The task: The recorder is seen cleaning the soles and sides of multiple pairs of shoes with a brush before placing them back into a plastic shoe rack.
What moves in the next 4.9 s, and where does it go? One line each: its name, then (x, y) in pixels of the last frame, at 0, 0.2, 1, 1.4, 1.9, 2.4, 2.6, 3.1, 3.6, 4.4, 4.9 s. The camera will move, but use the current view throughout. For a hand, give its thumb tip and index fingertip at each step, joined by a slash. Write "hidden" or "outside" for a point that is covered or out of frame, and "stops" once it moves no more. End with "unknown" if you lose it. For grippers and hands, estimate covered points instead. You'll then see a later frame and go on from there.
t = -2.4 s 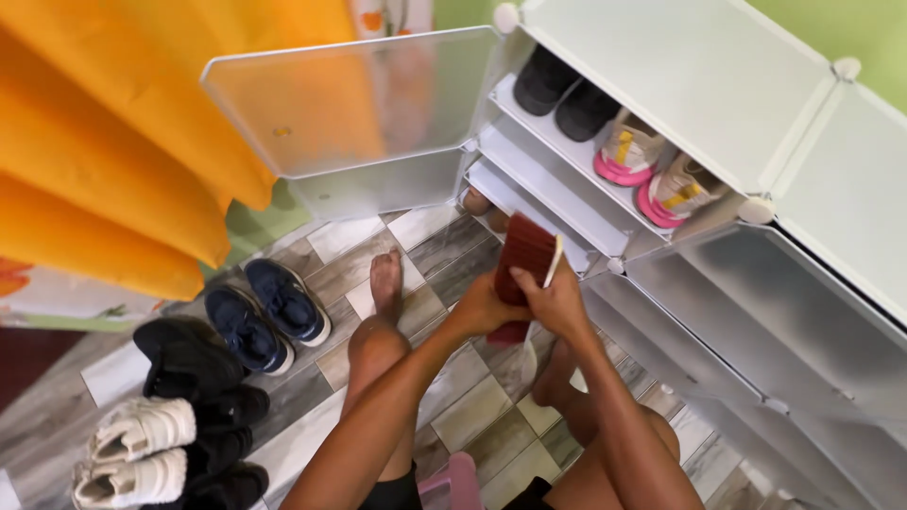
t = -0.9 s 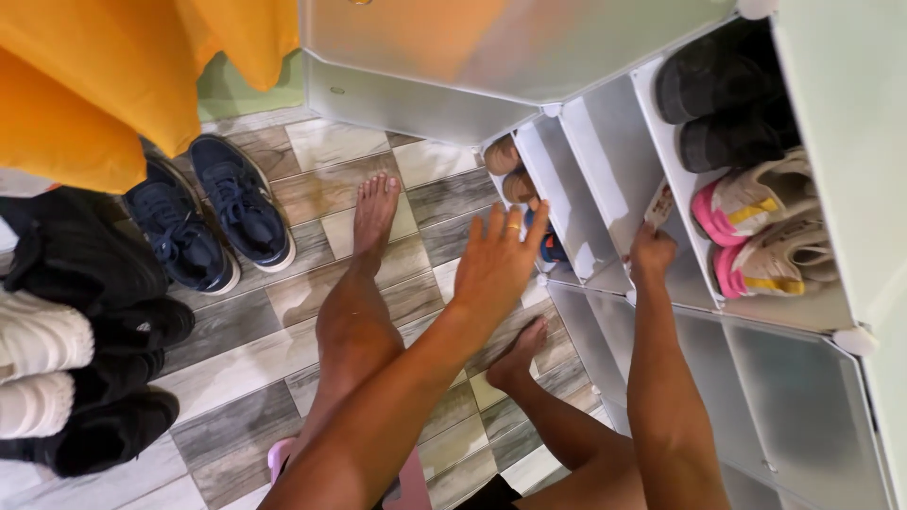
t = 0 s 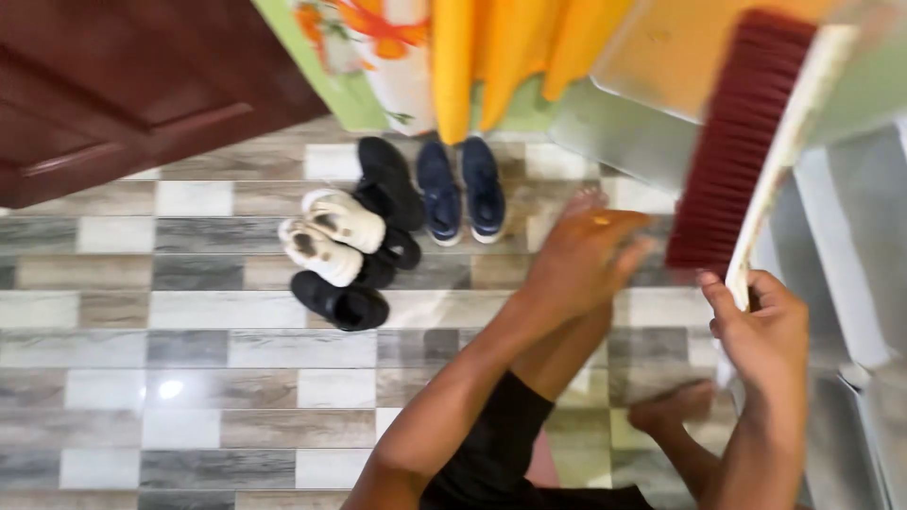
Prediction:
red-bristled brush with cream handle: (751, 163) (738, 127) (600, 161) (597, 169) (700, 184) (858, 292) (783, 323) (729, 300) (748, 266) (758, 301) (822, 341)
navy sneaker with white sole: (439, 191) (439, 191) (432, 191) (451, 202) (501, 206) (746, 181) (674, 266) (630, 301) (656, 355) stops
navy sneaker with white sole: (483, 188) (483, 188) (478, 184) (494, 200) (539, 171) (806, 224) (704, 302) (638, 347) (630, 356) stops
left hand: (648, 241)/(648, 215) (530, 226)/(530, 211) (481, 250)/(474, 220) (492, 269)/(493, 239) (540, 192)/(525, 183) (752, 281)/(771, 246) (685, 335)/(697, 310) (669, 337)/(667, 330) (695, 328)/(702, 326) (671, 294)/(655, 285) (736, 331)/(704, 324)
right hand: (718, 271)/(727, 278) (681, 234)/(691, 242) (608, 237)/(623, 234) (607, 246)/(623, 242) (676, 272)/(693, 274) (771, 347)/(786, 354) (736, 367)/(742, 365) (692, 352)/(700, 356) (701, 341)/(708, 339) (707, 364)/(713, 367) (741, 366)/(763, 359)

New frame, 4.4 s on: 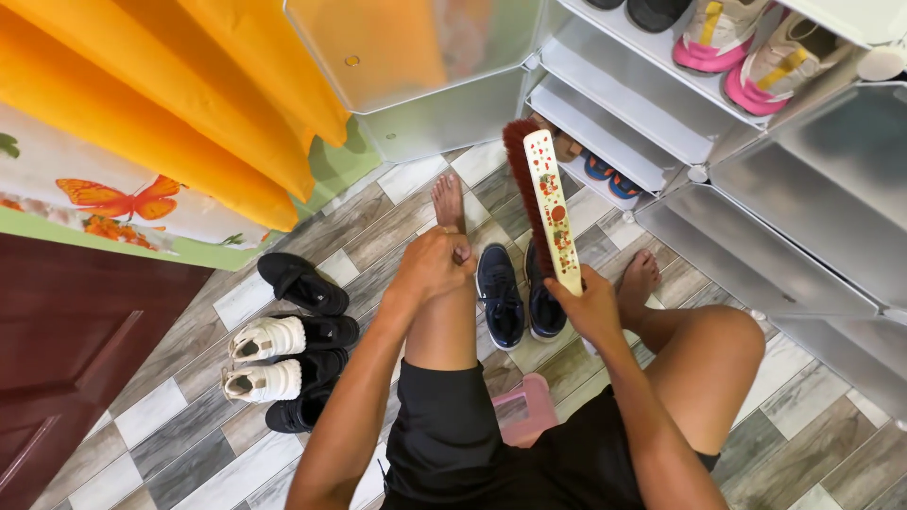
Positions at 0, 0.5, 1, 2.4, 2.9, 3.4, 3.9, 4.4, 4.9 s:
red-bristled brush with cream handle: (546, 210) (592, 211) (581, 218) (670, 223) (709, 163) (727, 167) (730, 168) (728, 165) (722, 163)
navy sneaker with white sole: (500, 295) (500, 295) (490, 279) (590, 186) (621, 212) (644, 199) (644, 190) (649, 193) (631, 192)
left hand: (473, 258)/(463, 258) (538, 247)/(522, 256) (506, 289)/(497, 311) (564, 178)/(559, 173) (716, 97)/(747, 62) (712, 72)/(738, 10) (749, 116)/(770, 19) (762, 100)/(776, 14) (585, 201)/(561, 201)
right hand: (549, 283)/(560, 279) (557, 271)/(573, 251) (560, 261)/(564, 258) (660, 187)/(644, 224) (648, 179)/(672, 186) (669, 177)/(694, 190) (670, 170)/(694, 188) (667, 172)/(690, 192) (664, 171)/(677, 183)

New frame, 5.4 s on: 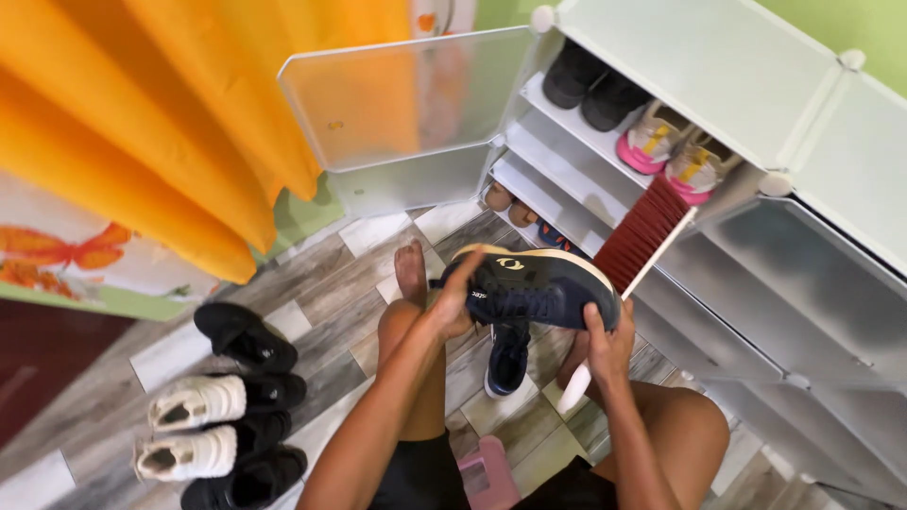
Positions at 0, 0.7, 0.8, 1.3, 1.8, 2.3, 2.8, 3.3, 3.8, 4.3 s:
red-bristled brush with cream handle: (641, 248) (635, 284) (594, 296) (602, 336) (606, 328) (570, 313) (566, 300) (522, 284) (542, 320) (554, 321)
navy sneaker with white sole: (533, 289) (489, 256) (488, 260) (498, 276) (505, 277) (490, 263) (489, 263) (478, 263) (493, 266) (494, 268)
left hand: (478, 247)/(506, 260) (484, 267)/(487, 269) (494, 274)/(493, 275) (451, 264)/(485, 261) (460, 265)/(491, 265) (503, 289)/(501, 285) (497, 300)/(501, 285) (499, 300)/(498, 298) (479, 255)/(491, 275) (453, 248)/(471, 266)
right hand: (588, 301)/(595, 290) (602, 324)/(639, 306) (562, 329)/(589, 316) (576, 344)/(588, 356) (576, 339)/(591, 346) (558, 338)/(573, 345) (551, 326)/(570, 327) (513, 319)/(536, 318) (515, 350)/(534, 346) (534, 345)/(549, 345)

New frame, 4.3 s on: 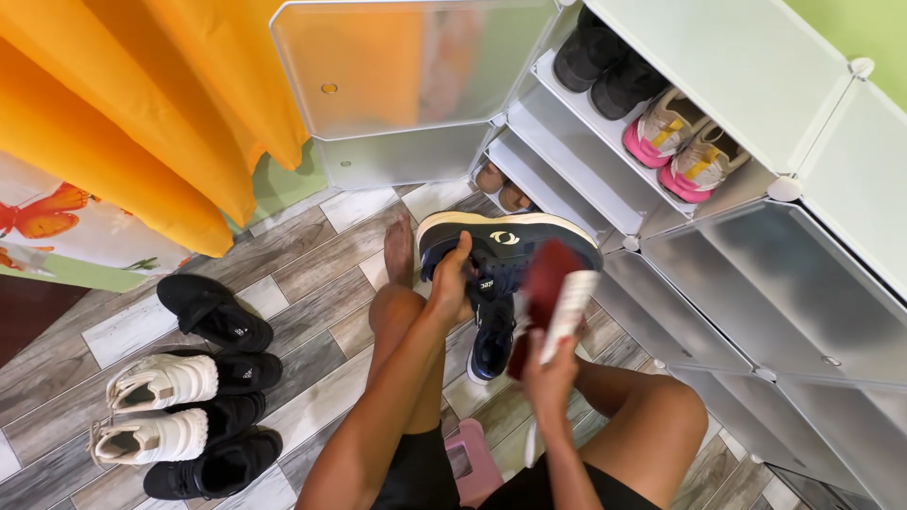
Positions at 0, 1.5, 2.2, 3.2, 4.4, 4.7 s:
red-bristled brush with cream handle: (556, 309) (554, 293) (569, 306) (629, 311) (610, 331) (630, 318)
navy sneaker with white sole: (503, 251) (480, 234) (494, 236) (503, 253) (521, 268) (522, 297)
left hand: (463, 227)/(480, 248) (502, 254)/(480, 281) (510, 263)/(503, 269) (470, 241)/(488, 261) (451, 253)/(476, 256) (498, 274)/(517, 292)
right hand: (534, 331)/(548, 333) (525, 317)/(542, 314) (553, 317)/(563, 316) (598, 320)/(612, 331) (571, 347)/(571, 340) (596, 337)/(597, 327)

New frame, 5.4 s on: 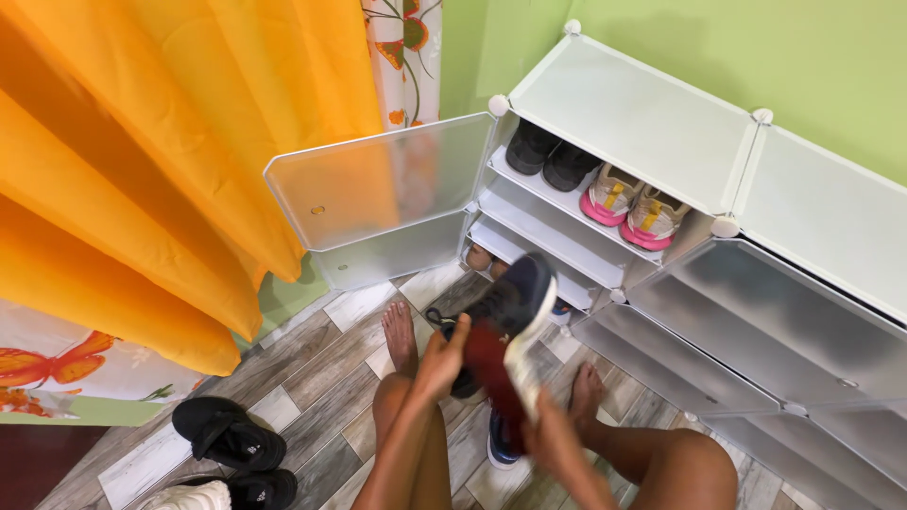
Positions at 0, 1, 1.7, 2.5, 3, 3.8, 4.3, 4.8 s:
red-bristled brush with cream handle: (503, 385) (551, 310) (531, 345) (615, 317) (579, 334) (526, 317) (497, 381) (517, 392)
navy sneaker with white sole: (503, 312) (458, 308) (471, 294) (496, 318) (463, 325) (471, 329) (456, 310) (469, 321)
left hand: (465, 318)/(470, 343) (414, 312)/(424, 307) (438, 305)/(458, 310) (485, 320)/(479, 317) (439, 304)/(452, 310) (451, 312)/(462, 315) (437, 301)/(447, 300) (443, 306)/(458, 305)
right hand: (534, 419)/(534, 381) (549, 343)/(555, 312) (532, 365)/(543, 367) (610, 330)/(613, 339) (576, 342)/(579, 346) (542, 330)/(539, 333) (506, 394)/(507, 399) (522, 391)/(525, 398)

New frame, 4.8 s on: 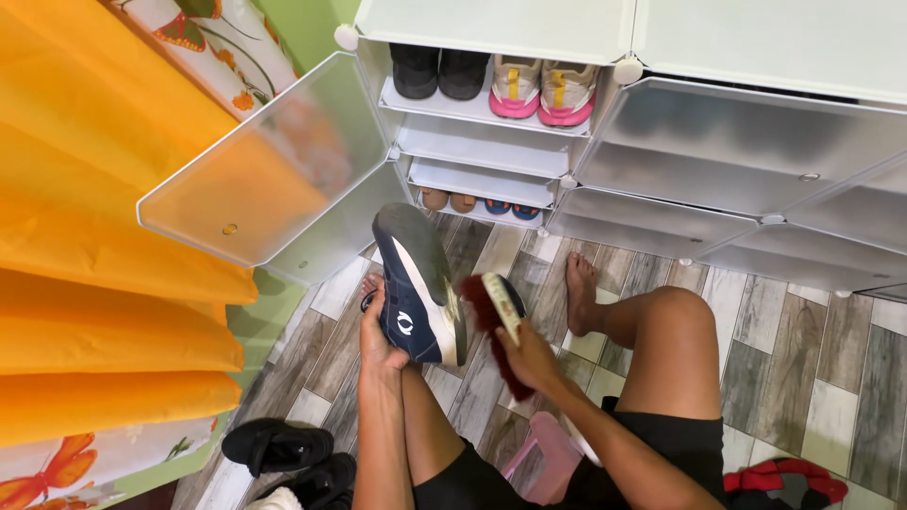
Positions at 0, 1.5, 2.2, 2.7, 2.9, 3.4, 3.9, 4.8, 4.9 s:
red-bristled brush with cream handle: (499, 329) (565, 257) (561, 247) (561, 247) (561, 250) stops
navy sneaker with white sole: (417, 286) (444, 263) (445, 260) (445, 260) (445, 261) (443, 263) (446, 263) stops
left hand: (382, 284)/(401, 275) (441, 299)/(435, 285) (441, 299)/(438, 286) (439, 300)/(437, 290) (438, 300)/(437, 290) (436, 304)/(439, 289) (436, 305)/(440, 290) (444, 300)/(440, 283) (427, 285)/(428, 277)
right hand: (502, 327)/(511, 330) (554, 272)/(552, 257) (532, 280)/(545, 252) (543, 268)/(544, 252) (541, 269)/(541, 256) (540, 269)/(539, 260) (538, 273)/(543, 265) stops

